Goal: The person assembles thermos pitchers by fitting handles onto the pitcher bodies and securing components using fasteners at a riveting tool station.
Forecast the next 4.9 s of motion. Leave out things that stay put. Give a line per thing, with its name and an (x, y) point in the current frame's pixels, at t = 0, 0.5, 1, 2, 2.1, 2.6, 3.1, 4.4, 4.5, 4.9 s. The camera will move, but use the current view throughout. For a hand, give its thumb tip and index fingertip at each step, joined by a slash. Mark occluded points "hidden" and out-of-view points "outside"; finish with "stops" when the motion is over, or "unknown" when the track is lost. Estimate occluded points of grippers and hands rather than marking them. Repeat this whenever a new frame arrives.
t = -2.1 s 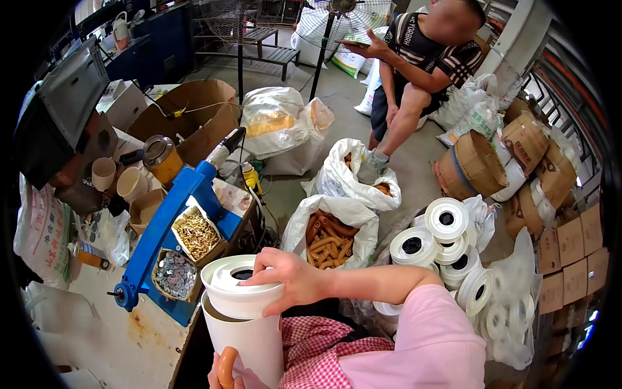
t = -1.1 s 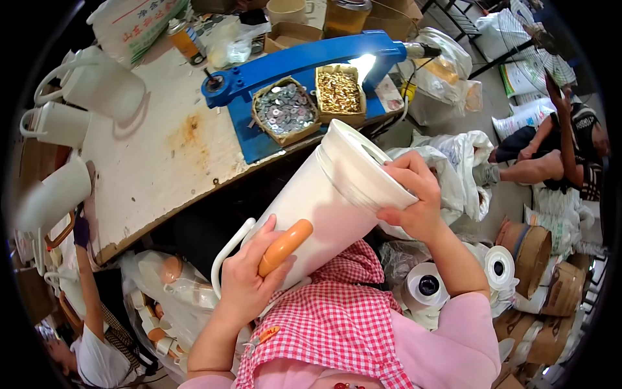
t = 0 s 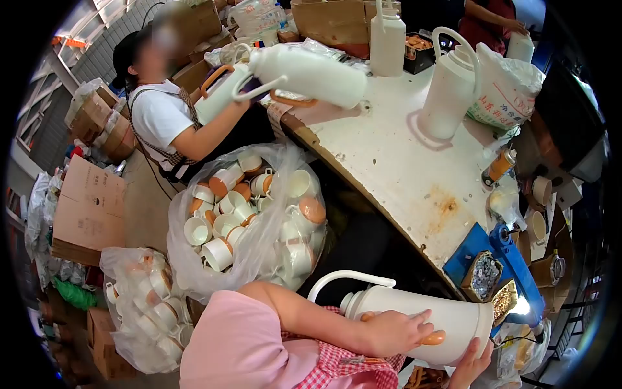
white pitcher with orange handle: (418, 323) (421, 343) (397, 263) (329, 71) stops
round white base cap: (485, 331) (468, 368) (480, 302) hidden hidden hidden hidden hidden hidden hidden
white pitcher body with carry loop: (447, 95) (447, 95) (447, 95) (447, 97) (446, 96) (360, 275) (365, 302) (373, 309) (373, 311) (379, 313)
left hand: (416, 343)/(423, 325) (393, 354)/(414, 337) (369, 221)/(392, 213) (460, 62)/(465, 48) (462, 76)/(464, 62) (338, 192)/(351, 180) (384, 266)/(387, 256) (378, 257)/(384, 250) stops
right hand: (477, 339)/(480, 337) (511, 324)/(489, 321) (512, 344)/(502, 332) (426, 288)/(420, 285) (423, 281)/(417, 277) (427, 314)/(435, 311) (491, 323)/(491, 322) (530, 232)/(526, 230) (526, 227)/(522, 225) (519, 227)/(517, 226)

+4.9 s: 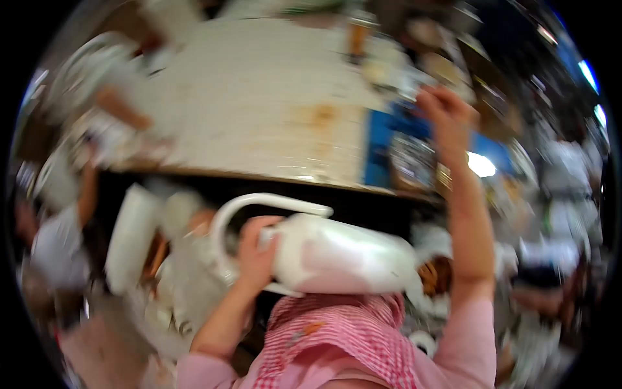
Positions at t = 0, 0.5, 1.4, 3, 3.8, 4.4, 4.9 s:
white pitcher body with carry loop: (340, 258) (321, 272) (325, 278) hidden (321, 232) (371, 115) (427, 132)
small silver washer: hidden hidden (415, 167) (416, 95) (413, 96) hidden hidden
right hand: (420, 94)/(417, 93) (430, 106)/(424, 104) (416, 169)/(415, 168) (424, 101)/(429, 105) (422, 215)/(410, 211) (461, 134)/(451, 123) (499, 165)/(494, 152)

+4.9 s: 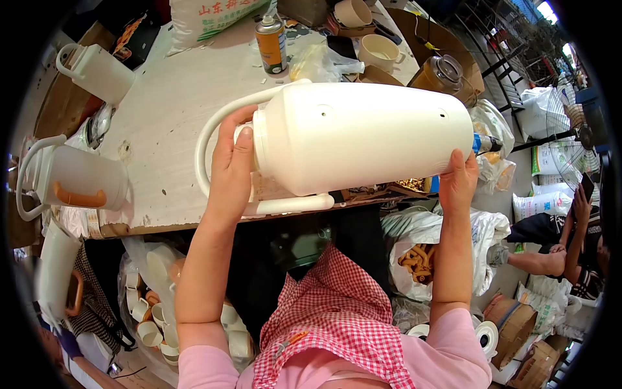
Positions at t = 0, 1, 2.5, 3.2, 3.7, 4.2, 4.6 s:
white pitcher body with carry loop: (360, 136) (374, 143) (351, 119) (390, 136) (393, 138) (398, 144) (380, 147)
orange side handle: hidden hidden (461, 268) (469, 263) (380, 303) (370, 304) (422, 246)
left hand: (247, 126)/(258, 108) (329, 106)/(319, 83) (304, 93)/(301, 76) (334, 110)/(325, 85) (330, 113)/(324, 82) (340, 120)/(327, 87) (340, 135)/(318, 95)
right hand: (458, 150)/(450, 134) (481, 187)/(472, 184) (465, 262)/(466, 266) (476, 260)/(482, 259) (395, 292)/(402, 283) (362, 308)/(366, 290) (408, 248)/(411, 233)

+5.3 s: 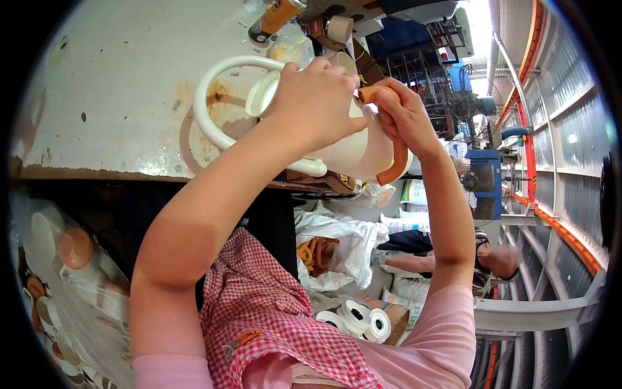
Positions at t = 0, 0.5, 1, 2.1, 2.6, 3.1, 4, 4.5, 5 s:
white pitcher body with carry loop: (342, 131) (352, 135) (351, 132) (377, 143) (375, 147) (257, 132) (244, 234) (250, 226) (246, 226)
orange side handle: (398, 136) (397, 115) (394, 109) (414, 127) (410, 100) (262, 21) (212, 178) (211, 177) (202, 176)
small brass rivet: hidden hidden hidden hidden hidden hidden (361, 170) (361, 102) (350, 102)
left hand: (354, 118)/(347, 86) (357, 120)/(349, 87) (357, 118)/(354, 84) (409, 128)/(403, 105) (407, 100)/(388, 82) (207, 26)/(187, 25) (188, 216)/(159, 197) (188, 214)/(151, 194) (174, 212)/(139, 190)
right hand: (377, 90)/(369, 96) (369, 99)/(375, 92) (368, 100)/(376, 97) (408, 148)/(398, 143) (411, 156)/(402, 150) (341, 167)/(339, 168) (358, 169)/(357, 169) (362, 96)/(354, 91) (352, 95)/(348, 91)

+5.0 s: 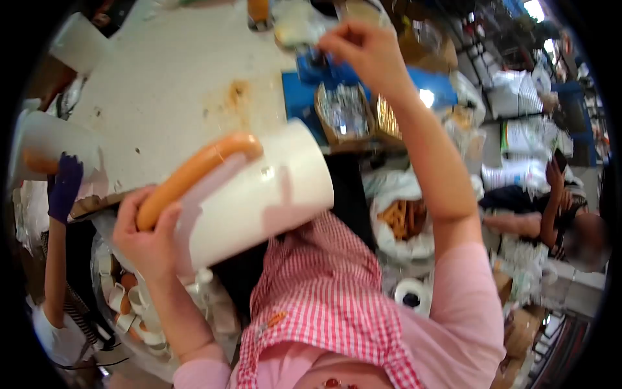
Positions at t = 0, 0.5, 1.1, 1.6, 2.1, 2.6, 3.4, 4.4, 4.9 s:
white pitcher body with carry loop: (248, 199) (259, 195) (262, 200) (251, 195) (254, 196) (253, 81) (297, 67) (316, 82) (303, 84)
orange side handle: (197, 168) (207, 162) (227, 176) (203, 171) (204, 167) (205, 8) (279, 5) (314, 12) (305, 23)
small silver washer: hidden (331, 114) (366, 96) (328, 37) (330, 41) hidden hidden hidden hidden
left hand: (177, 200)/(154, 191) (180, 195)/(158, 184) (210, 206)/(185, 193) (186, 202)/(162, 191) (182, 200)/(158, 190) (164, 40)/(140, 40) (257, 14)/(231, 24) (342, 21)/(314, 26) (349, 35)/(322, 33)
right hand: (324, 41)/(321, 39) (340, 114)/(334, 109) (372, 100)/(372, 94) (341, 42)/(343, 44) (355, 60)/(354, 63) (345, 65)/(323, 58) (372, 62)/(348, 58) stops

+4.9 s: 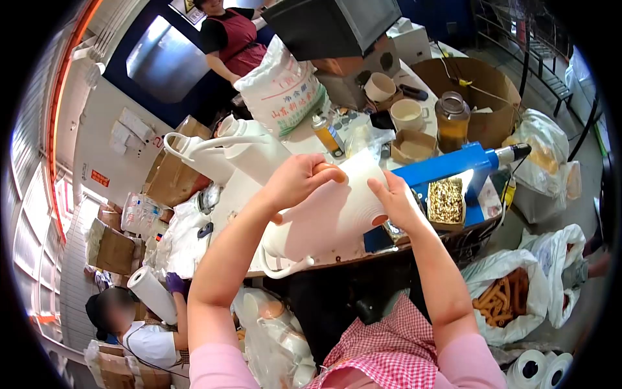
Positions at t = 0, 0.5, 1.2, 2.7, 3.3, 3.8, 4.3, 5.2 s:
white pitcher body with carry loop: (326, 212) (328, 214) (336, 209) (394, 321) (385, 325) (388, 316) (391, 320) (394, 322)
orange side handle: (311, 177) (316, 174) (317, 172) (344, 328) (353, 332) (364, 331) (368, 327) (351, 325)
round white base cap: hidden hidden hidden hidden (425, 293) (421, 287) (434, 269) (441, 281)
left hand: (338, 173)/(329, 175) (337, 170)/(329, 175) (338, 173)/(326, 171) (346, 332)/(350, 320) (351, 343)/(353, 323) (361, 343)/(363, 316) (367, 343)/(367, 312) (346, 343)/(351, 328)

